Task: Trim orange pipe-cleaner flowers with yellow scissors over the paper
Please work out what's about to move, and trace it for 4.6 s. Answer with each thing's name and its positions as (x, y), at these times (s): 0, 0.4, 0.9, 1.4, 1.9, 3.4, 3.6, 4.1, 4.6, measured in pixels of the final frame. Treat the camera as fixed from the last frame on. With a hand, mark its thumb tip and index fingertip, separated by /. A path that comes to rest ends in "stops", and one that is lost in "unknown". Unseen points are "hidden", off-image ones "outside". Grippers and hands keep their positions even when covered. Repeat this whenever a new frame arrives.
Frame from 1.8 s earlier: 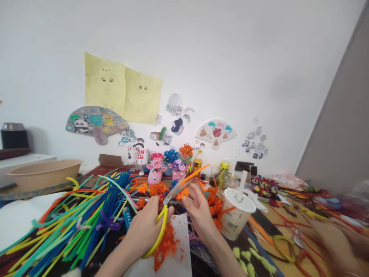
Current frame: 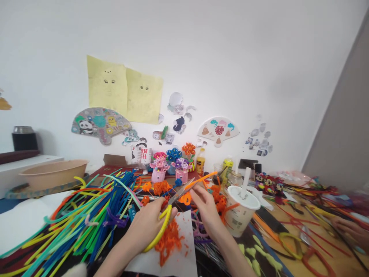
orange pipe-cleaner flower with stem: (186, 199) (188, 202) (189, 201) (189, 202) (188, 201) (186, 205) (185, 205) (186, 206) (189, 207)
left hand: (173, 209)/(166, 215) (175, 213)/(167, 220) (177, 214)/(170, 219) (176, 213)/(169, 215) (176, 212)/(167, 217) (175, 216)/(165, 219) (176, 215)/(165, 220) (176, 213)/(164, 222) (177, 216)/(167, 225)
right hand: (190, 191)/(185, 188) (191, 193)/(188, 192) (191, 191)/(189, 192) (191, 191)/(189, 193) (192, 192)/(189, 193) (190, 195)/(188, 196) (188, 196)/(186, 198) (191, 194)/(190, 195) (196, 191)/(196, 196)

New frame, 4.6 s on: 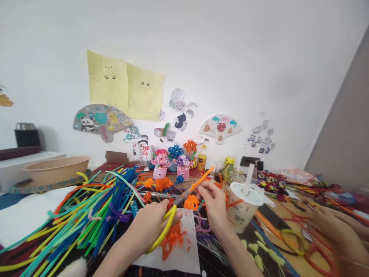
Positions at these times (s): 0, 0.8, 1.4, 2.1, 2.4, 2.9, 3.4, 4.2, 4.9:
orange pipe-cleaner flower with stem: (191, 202) (189, 204) (186, 206) (186, 210) (185, 209) (183, 209) (182, 213) (181, 217) (180, 222)
right hand: (198, 187)/(198, 192) (196, 189)/(196, 194) (193, 191)/(192, 195) (194, 190)/(193, 193) (194, 190)/(194, 194) (194, 188)/(193, 192) (192, 189)/(192, 195) (194, 187)/(193, 194) (190, 190)/(190, 197)

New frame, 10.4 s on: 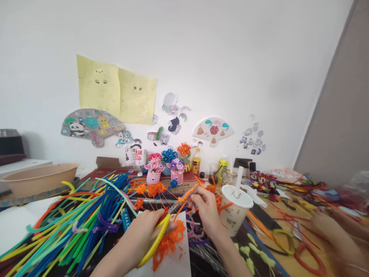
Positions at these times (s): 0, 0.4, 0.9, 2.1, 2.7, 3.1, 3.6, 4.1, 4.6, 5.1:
yellow-handled scissors: (168, 215) (167, 214) (159, 206) (168, 208) (165, 208) (169, 209) (159, 204) stops
orange pipe-cleaner flower with stem: (178, 227) (178, 228) (180, 224) (178, 225) (179, 224) (176, 227) (169, 221) (165, 222) (165, 218) (167, 217)
left hand: (173, 223)/(162, 233) (171, 222)/(160, 234) (159, 218)/(155, 217) (180, 214)/(170, 217) (179, 215)/(169, 216) (178, 217)/(168, 218) (172, 208)/(162, 211) (171, 206)/(163, 205) stops
right hand: (191, 197)/(190, 203) (192, 197)/(192, 204) (196, 192)/(196, 200) (196, 192)/(195, 201) (197, 191)/(197, 200) (191, 193)/(190, 202) (171, 205)/(160, 216) (167, 216)/(156, 217) (170, 216)/(161, 210) (167, 221)/(158, 212)

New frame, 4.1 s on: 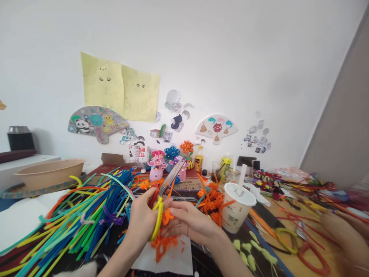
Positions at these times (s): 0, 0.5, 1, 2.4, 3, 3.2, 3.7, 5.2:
right hand: (170, 210)/(159, 211) (172, 211)/(164, 205) (169, 215)/(161, 207) (163, 228)/(160, 206) (169, 216)/(161, 204) (166, 222)/(161, 201) (167, 220)/(162, 198) (163, 222)/(157, 216)

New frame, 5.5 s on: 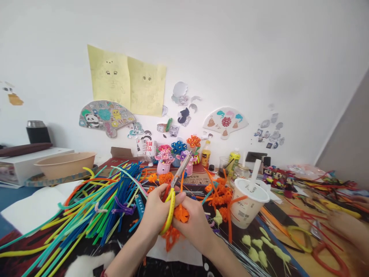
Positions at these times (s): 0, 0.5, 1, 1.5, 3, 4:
yellow-handled scissors: (172, 190) (168, 189) (163, 185) (168, 189) (170, 192) (173, 195)
left hand: (188, 200)/(180, 194) (186, 193)/(180, 195) (178, 189)/(172, 189) (181, 193)/(172, 194) (181, 195)/(170, 201) (178, 196)/(169, 202)
right hand: (170, 216)/(165, 209) (173, 213)/(171, 209) (178, 202)/(177, 202) (180, 200)/(180, 203) (176, 203)/(178, 202) (176, 201)/(176, 204)

